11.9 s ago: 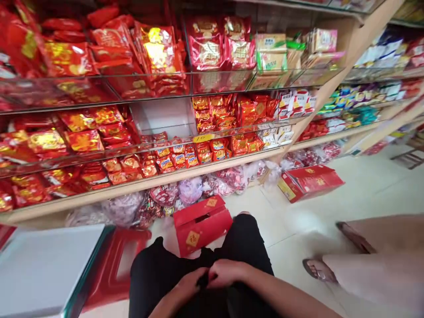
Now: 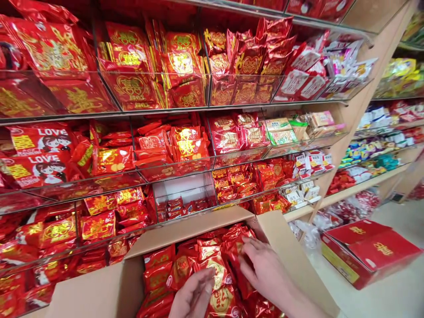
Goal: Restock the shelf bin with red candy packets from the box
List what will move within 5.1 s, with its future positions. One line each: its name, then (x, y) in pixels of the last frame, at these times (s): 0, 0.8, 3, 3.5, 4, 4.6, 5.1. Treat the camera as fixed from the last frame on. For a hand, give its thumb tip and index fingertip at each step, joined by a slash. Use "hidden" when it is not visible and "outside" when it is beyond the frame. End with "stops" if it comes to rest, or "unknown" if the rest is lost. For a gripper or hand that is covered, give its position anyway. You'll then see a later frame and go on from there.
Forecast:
red and gold candy packet: (214, 270) (208, 254) (219, 289) (209, 283) (180, 250) (179, 191) (177, 193)
left hand: (209, 282)/(213, 270) (204, 261)/(201, 256) unknown
right hand: (246, 256)/(242, 256) (234, 258)/(234, 237) (236, 255)/(241, 279) (227, 246)/(231, 271) (190, 232)/(193, 241) (179, 187)/(182, 187) (181, 188)/(184, 186)

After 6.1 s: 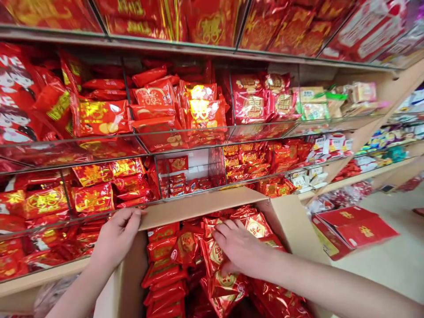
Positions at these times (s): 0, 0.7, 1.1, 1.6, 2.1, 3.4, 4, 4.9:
red and gold candy packet: (217, 254) (218, 273) (217, 269) (190, 243) (190, 175) (176, 168) (178, 166) (178, 166)
red and gold candy packet: hidden hidden hidden hidden hidden hidden (220, 269) (201, 277)
left hand: (142, 212)/(145, 214) (194, 246)/(195, 261) (192, 251)/(197, 264) (197, 249)/(194, 236) (142, 215)/(144, 218) (143, 217)/(147, 221) (154, 253)/(159, 241) (192, 270)/(171, 254)
right hand: (219, 273)/(212, 237) (221, 239)/(223, 227) (235, 230)/(239, 249) (212, 263)/(212, 236) (191, 174)/(193, 173) (181, 170)/(184, 165) (206, 292)/(204, 276) (216, 256)/(216, 267)

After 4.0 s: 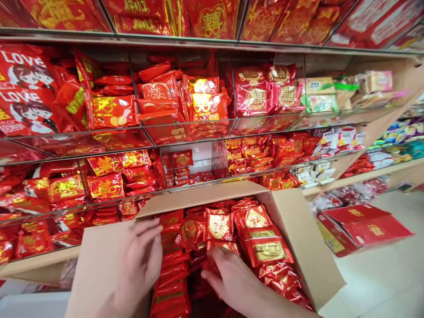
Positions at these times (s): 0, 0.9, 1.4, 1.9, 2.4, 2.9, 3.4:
red and gold candy packet: (220, 254) (201, 258) (206, 255) (206, 264) (193, 208) (182, 163) (182, 163)
left hand: (160, 235)/(164, 225) (193, 251)/(175, 237) (180, 244)/(185, 255) (179, 248)/(181, 255) (147, 227)/(148, 224) (147, 218)/(148, 215) (147, 216)/(149, 213)
right hand: (206, 272)/(205, 259) (215, 240)/(216, 250) (223, 232)/(224, 247) (226, 241)/(224, 252) (204, 206)/(206, 201) (185, 159)/(186, 159) (187, 160)/(190, 159)

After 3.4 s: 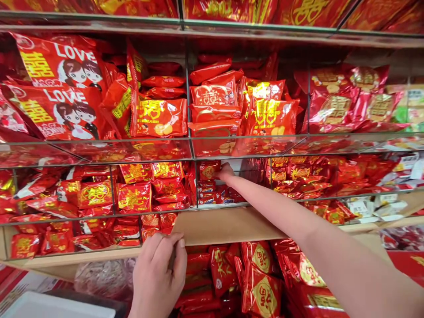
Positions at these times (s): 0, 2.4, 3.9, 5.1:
red and gold candy packet: hidden outside (224, 177) (213, 172)
right hand: (216, 168)/(218, 168) (286, 313)/(280, 290) (227, 171)/(228, 170) (224, 179)/(224, 172)

